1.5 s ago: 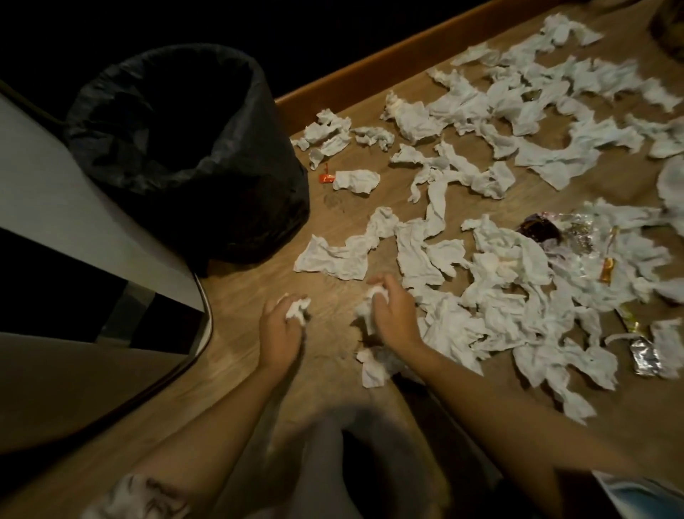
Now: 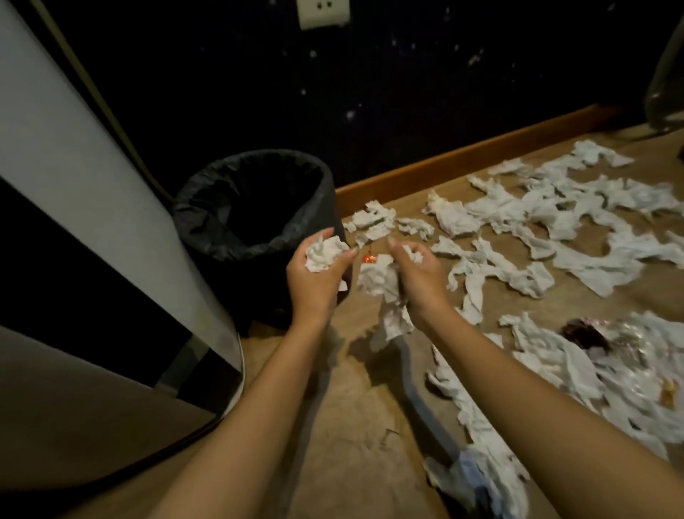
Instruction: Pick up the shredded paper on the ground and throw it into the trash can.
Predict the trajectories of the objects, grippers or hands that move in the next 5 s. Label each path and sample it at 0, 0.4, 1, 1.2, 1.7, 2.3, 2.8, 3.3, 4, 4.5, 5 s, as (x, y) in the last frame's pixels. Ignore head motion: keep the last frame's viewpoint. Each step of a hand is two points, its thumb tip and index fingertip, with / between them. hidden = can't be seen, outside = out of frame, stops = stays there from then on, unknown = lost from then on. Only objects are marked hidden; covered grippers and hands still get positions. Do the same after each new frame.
crumpled white tissue bunch: (325, 254) (207, 158) (214, 177) hidden hidden hidden hidden hidden hidden hidden hidden
crumpled white tissue bunch: (385, 289) (307, 153) (270, 186) (270, 185) hidden hidden hidden hidden hidden hidden hidden
small white tissue bunch: (443, 332) (443, 332) (443, 332) (443, 332) (443, 332) (443, 332) (431, 365) (413, 381) (464, 368) (420, 381) (352, 332)
crumpled white tissue bunch: hidden hidden hidden hidden hidden (457, 459) (468, 465) (498, 432) (520, 404) (503, 420) (440, 371)
left hand: (353, 251)/(335, 234) (241, 146)/(229, 154) (235, 200)/(204, 181) (237, 198)/(209, 178) (342, 248)/(348, 235) (471, 414)/(475, 385) (430, 400)/(433, 389) (441, 391)/(421, 378) (482, 375)/(490, 345) (439, 386)/(437, 381) (376, 320)/(378, 325)
right hand: (390, 241)/(391, 247) (333, 148)/(326, 116) (270, 181)/(283, 166) (281, 189)/(286, 157) (367, 244)/(361, 236) (450, 466)/(481, 423) (457, 487)/(470, 474) (495, 439)/(504, 422) (508, 412)/(536, 386) (482, 424)/(489, 423) (437, 350)/(438, 351)

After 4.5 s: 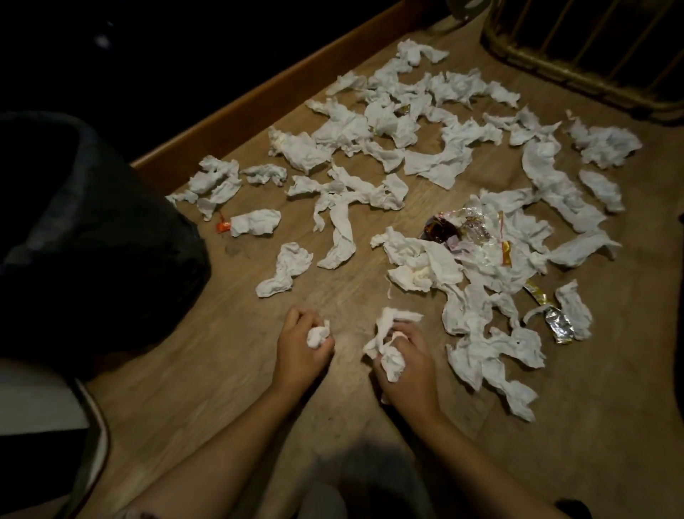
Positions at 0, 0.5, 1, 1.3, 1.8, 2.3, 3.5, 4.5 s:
small white tissue bunch: (317, 335) (213, 323) (67, 269) outside hidden hidden hidden hidden
crumpled white tissue bunch: (389, 342) (312, 327) (186, 259) (6, 169) outside hidden hidden hidden
stained white tissue bunch: (419, 262) (419, 262) (419, 262) (419, 262) (419, 262) (419, 262) (419, 262) (406, 270)
crumpled white tissue bunch: (492, 362) (492, 362) hidden hidden hidden hidden (482, 363) (446, 287)
left hand: (329, 336)/(324, 333) (229, 301)/(232, 305) (61, 236)/(63, 226) outside outside (141, 152)/(137, 131) (464, 352)/(452, 321) (435, 293)/(406, 279)
right hand: (374, 354)/(380, 350) (305, 305)/(306, 306) (155, 245)/(169, 226) outside outside (154, 117)/(139, 111) (507, 376)/(508, 370) (435, 270)/(423, 246)

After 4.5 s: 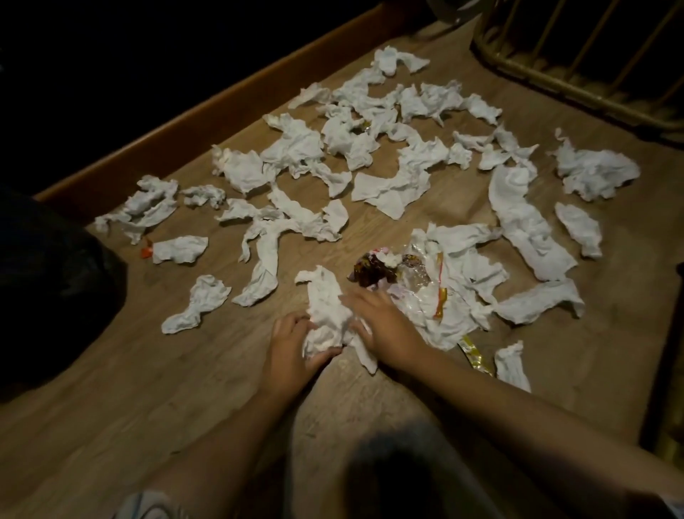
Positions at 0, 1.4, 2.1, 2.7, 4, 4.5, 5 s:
stained white tissue bunch: (326, 316) (238, 215) outside outside hidden hidden hidden
crumpled white tissue bunch: (361, 342) (292, 250) outside outside hidden hidden hidden
small white tissue bunch: (198, 303) (198, 303) (198, 303) (198, 303) (216, 326) (188, 286) (212, 276)
torn white tissue strips: (263, 268) (263, 268) (263, 268) (263, 268) (263, 268) (260, 276) (247, 247)
left hand: (343, 350)/(321, 327) (234, 227)/(228, 199) outside outside (207, 336)/(209, 316) (172, 272)/(185, 287) (207, 276)/(196, 267)
right hand: (351, 321)/(341, 293) (288, 263)/(292, 238) outside outside (240, 331)/(250, 330) (252, 267)/(257, 256) (229, 271)/(233, 263)

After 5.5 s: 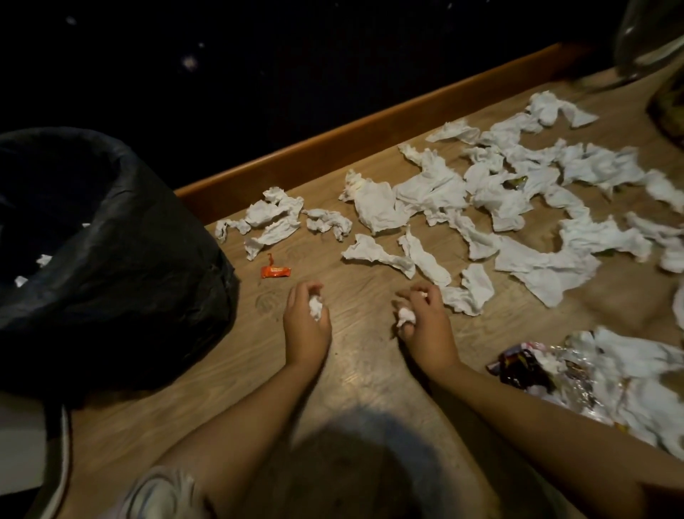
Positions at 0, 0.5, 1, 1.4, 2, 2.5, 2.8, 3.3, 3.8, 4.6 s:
small white tissue bunch: (315, 307) (390, 280) (426, 263) (399, 292) (142, 188) outside outside hidden hidden hidden
torn white tissue strips: (405, 316) (458, 292) (457, 295) (460, 279) (290, 254) outside (14, 219) hidden hidden hidden
small white tissue bunch: (271, 237) (271, 237) (271, 237) (271, 237) (271, 237) (271, 237) (271, 237) (271, 237) (271, 237) (265, 264)
crumpled white tissue bunch: (328, 223) (328, 223) (328, 223) (328, 223) (328, 223) (328, 223) (328, 223) (328, 223) (318, 219) (276, 199)
left hand: (321, 306)/(323, 288) (394, 283)/(384, 267) (419, 276)/(427, 239) (401, 299)/(402, 280) (202, 185)/(160, 192) outside outside (195, 208)/(199, 192) (295, 261)/(281, 233) (267, 264)/(262, 249)
right hand: (398, 314)/(394, 294) (447, 298)/(447, 286) (441, 299)/(459, 292) (448, 280)/(457, 276) (245, 163)/(241, 187) (12, 201)/outside outside/(38, 146) (306, 195)/(303, 183) (322, 232)/(310, 214) (284, 203)/(271, 184)

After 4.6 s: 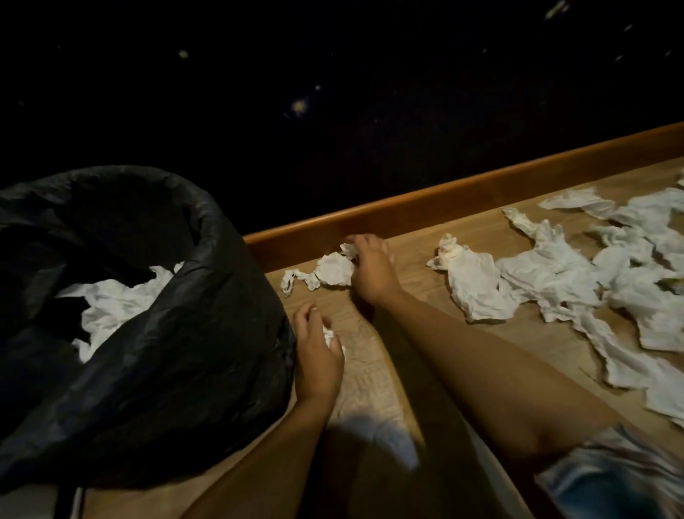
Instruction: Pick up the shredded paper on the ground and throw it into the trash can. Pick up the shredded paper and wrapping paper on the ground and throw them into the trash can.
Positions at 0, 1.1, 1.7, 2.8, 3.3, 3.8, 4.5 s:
small white tissue bunch: (329, 338) (376, 326) (458, 274) (396, 362) outside outside hidden
crumpled white tissue bunch: (348, 255) (455, 323) (512, 330) (489, 356) (197, 282) (101, 257) hidden
left hand: (330, 336)/(328, 317) (384, 309)/(381, 300) (454, 290)/(461, 249) (398, 317)/(391, 351) (8, 295)/(26, 266) outside (138, 289)/(120, 206)
right hand: (359, 264)/(348, 240) (451, 339)/(457, 327) (519, 341)/(523, 307) (456, 374)/(479, 388) (168, 225)/(168, 269) (40, 205)/(51, 235) (219, 226)/(254, 118)

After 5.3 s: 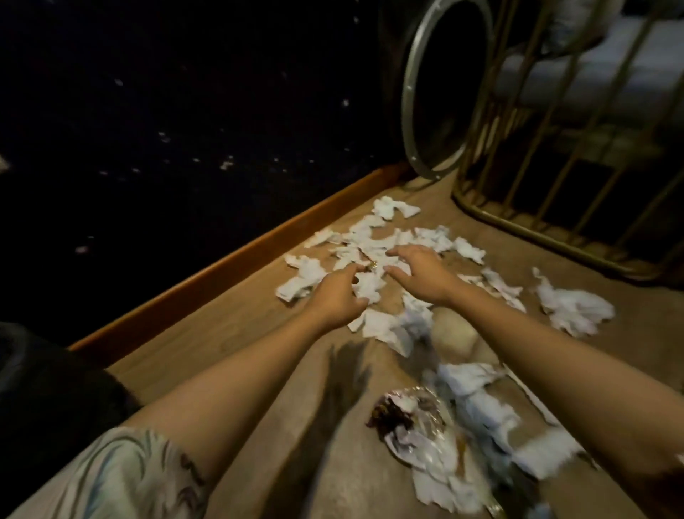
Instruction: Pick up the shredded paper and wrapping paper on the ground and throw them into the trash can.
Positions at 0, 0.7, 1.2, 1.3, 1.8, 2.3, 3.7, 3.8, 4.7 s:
clear and brown wrapper with tissue: (411, 423) (411, 423) (415, 448) (420, 448) (405, 403) (356, 358) outside outside hidden
gold and silver foil wrapper: hidden outside outside (519, 516) (448, 436) (405, 380) hidden hidden hidden
left hand: (369, 297)/(362, 265) (490, 507)/(466, 416) (416, 469)/(433, 435) (414, 449)/(430, 436) (401, 403)/(402, 402) (362, 367)/(363, 359) outside outside (371, 312)/(369, 286)
right hand: (384, 264)/(385, 251) (495, 516)/(548, 483) outside/(508, 516) outside/(517, 489) (448, 446)/(452, 434) (406, 383)/(410, 382) outside outside (409, 304)/(415, 278)

